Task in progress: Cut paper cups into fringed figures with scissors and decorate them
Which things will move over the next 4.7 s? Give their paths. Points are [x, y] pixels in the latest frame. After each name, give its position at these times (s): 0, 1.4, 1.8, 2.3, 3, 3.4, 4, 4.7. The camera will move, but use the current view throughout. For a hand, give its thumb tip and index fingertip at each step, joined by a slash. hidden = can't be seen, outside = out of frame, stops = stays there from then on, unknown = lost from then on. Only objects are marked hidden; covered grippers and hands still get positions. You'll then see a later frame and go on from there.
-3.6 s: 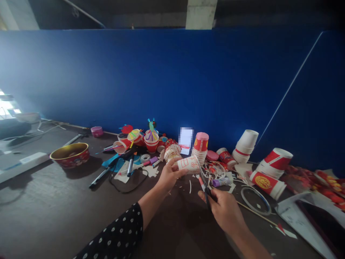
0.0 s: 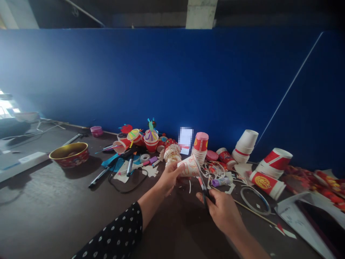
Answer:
left hand: [184, 163]/[186, 163] [189, 172]/[185, 165] [189, 172]/[184, 163] [188, 172]/[183, 161] [188, 171]/[183, 160] [186, 166]/[186, 160] [189, 169]/[186, 162] [188, 168]/[186, 161]

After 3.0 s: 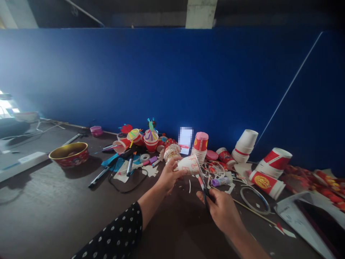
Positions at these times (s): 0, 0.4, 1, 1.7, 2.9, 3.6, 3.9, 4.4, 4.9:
left hand: [188, 171]/[183, 160] [186, 165]/[185, 160] [189, 169]/[186, 162] [188, 168]/[185, 160] [190, 168]/[188, 162] stops

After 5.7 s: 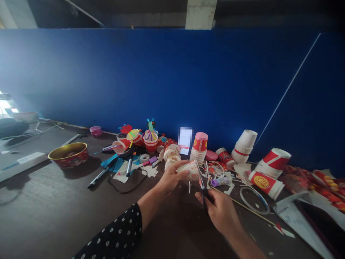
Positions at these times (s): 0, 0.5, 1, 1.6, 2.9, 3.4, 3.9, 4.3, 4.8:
white paper cup with red print: [188, 171] [188, 171] [183, 164] [190, 178] [181, 166] [178, 164] [185, 167] [187, 169] [187, 169]
black-handled scissors: [203, 188] [204, 187] [212, 188] [219, 184] [197, 208] [194, 207] [196, 205] [197, 201] [198, 201]
left hand: [191, 170]/[190, 162] [190, 171]/[188, 161] [176, 157]/[178, 157] [190, 170]/[189, 164] [178, 161]/[178, 154] [178, 163]/[177, 152] [184, 168]/[180, 152] [187, 171]/[184, 155] [187, 170]/[184, 155]
right hand: [199, 193]/[201, 203] [200, 191]/[203, 201] [205, 188]/[207, 185] [203, 185]/[208, 189] [185, 208]/[196, 219] [183, 211]/[196, 222] [187, 205]/[197, 219] [188, 203]/[198, 218] [188, 202]/[199, 218]

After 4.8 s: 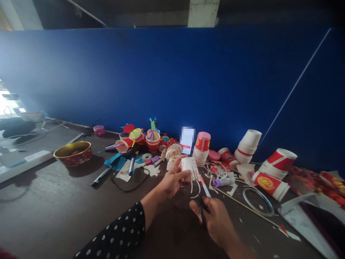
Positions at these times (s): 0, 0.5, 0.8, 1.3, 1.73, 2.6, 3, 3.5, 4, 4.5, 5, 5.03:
black-handled scissors: [200, 201] [200, 200] [200, 199] [201, 195] [201, 193] [202, 193] [199, 200] [199, 202] [199, 201] stops

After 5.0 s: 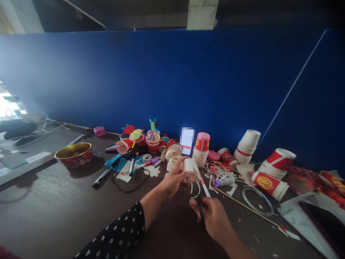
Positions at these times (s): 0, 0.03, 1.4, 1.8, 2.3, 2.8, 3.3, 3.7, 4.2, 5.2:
left hand: [193, 172]/[188, 156] [193, 172]/[189, 157] [195, 175]/[191, 158] [193, 171]/[188, 155] [187, 163]/[182, 152] [187, 169]/[183, 152] [191, 172]/[186, 153] [192, 172]/[186, 153] [191, 172]/[186, 153] [195, 175]/[189, 155]

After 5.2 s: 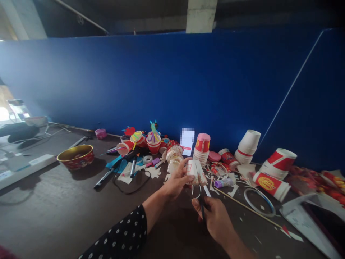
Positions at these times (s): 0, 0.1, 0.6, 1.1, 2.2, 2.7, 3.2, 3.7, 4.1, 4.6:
black-handled scissors: [201, 197] [201, 196] [202, 195] [202, 194] [199, 201] [198, 204] [198, 202] stops
left hand: [195, 176]/[189, 156] [196, 177]/[191, 157] [197, 178]/[193, 159] [196, 177]/[192, 158] [187, 165]/[186, 156] stops

